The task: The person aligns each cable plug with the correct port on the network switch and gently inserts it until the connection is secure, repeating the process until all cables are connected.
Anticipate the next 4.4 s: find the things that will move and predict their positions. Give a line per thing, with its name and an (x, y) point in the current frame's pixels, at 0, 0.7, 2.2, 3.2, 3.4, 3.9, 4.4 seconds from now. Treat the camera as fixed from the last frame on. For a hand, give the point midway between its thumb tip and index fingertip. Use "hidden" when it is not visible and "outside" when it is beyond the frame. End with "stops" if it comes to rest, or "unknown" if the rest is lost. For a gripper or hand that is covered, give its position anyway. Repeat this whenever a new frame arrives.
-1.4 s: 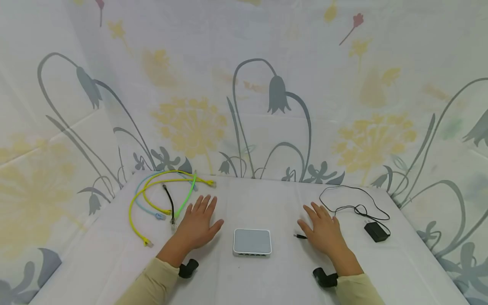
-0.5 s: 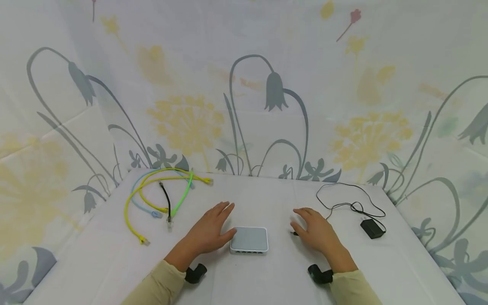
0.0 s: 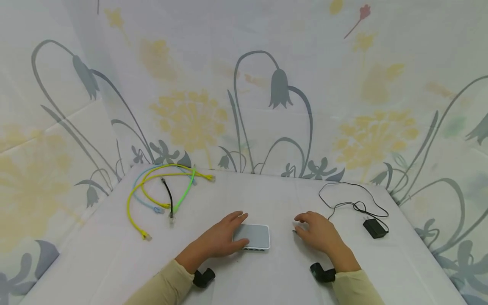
black power adapter with cord: (355, 206) (356, 206) (352, 207) (345, 208) stops
right hand: (297, 223) (301, 233) (288, 234) (275, 234) (273, 235) (271, 235) unknown

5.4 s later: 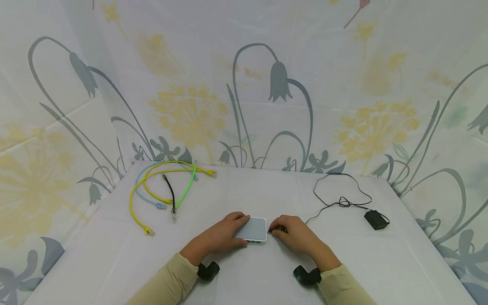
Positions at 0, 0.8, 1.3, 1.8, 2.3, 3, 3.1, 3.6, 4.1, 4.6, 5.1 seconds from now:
right hand: (272, 231) (272, 229) (271, 229) (271, 229) (271, 230) (270, 229) (270, 229) (269, 229) (270, 229) (270, 226) (265, 221)

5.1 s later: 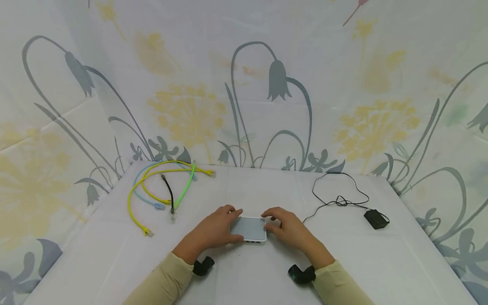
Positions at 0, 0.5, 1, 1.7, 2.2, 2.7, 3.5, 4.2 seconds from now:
white and grey network switch: (249, 230) (248, 230) (249, 228) (249, 223) (250, 222) (256, 221) (264, 219) (272, 215)
black power adapter with cord: (341, 202) (341, 202) (340, 202) (335, 207) (335, 210) stops
left hand: (245, 224) (239, 230) (239, 227) (235, 222) (238, 223) (248, 224) (259, 219) (267, 215)

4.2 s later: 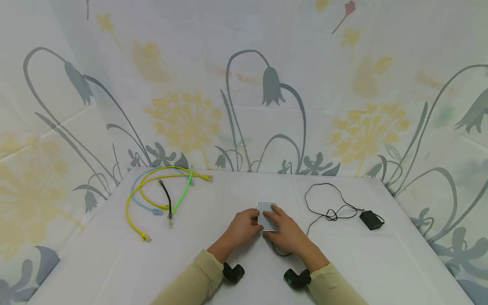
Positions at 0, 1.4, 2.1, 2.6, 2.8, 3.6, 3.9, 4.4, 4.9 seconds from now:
left hand: (264, 218) (259, 216) (238, 206) (225, 202) (220, 200) (197, 195) (191, 195) (181, 196) (177, 202)

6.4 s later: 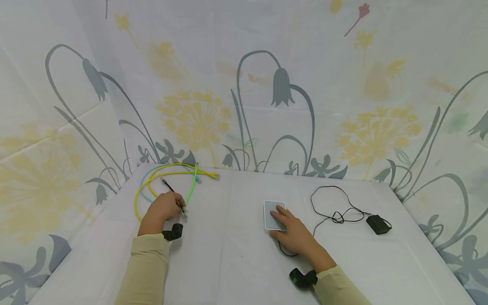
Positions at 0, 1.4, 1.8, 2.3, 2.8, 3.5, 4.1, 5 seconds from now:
short black ethernet cable: (175, 196) (188, 201) (190, 202) (194, 202) (200, 204) (209, 207) (214, 212) (217, 214)
left hand: (184, 208) (212, 205) (213, 204) (217, 204) (225, 206) (234, 210) (241, 214) (246, 219)

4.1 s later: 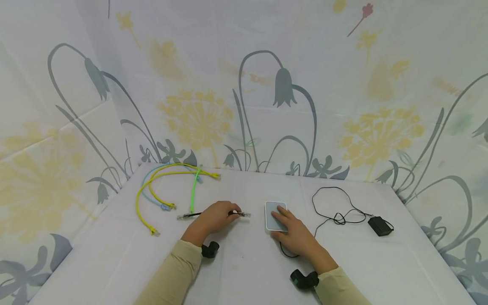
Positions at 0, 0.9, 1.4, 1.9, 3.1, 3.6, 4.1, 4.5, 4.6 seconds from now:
short black ethernet cable: (215, 213) (218, 214) (218, 214) (223, 218) (227, 222) stops
left hand: (242, 214) (247, 219) (247, 219) (251, 222) (256, 223) stops

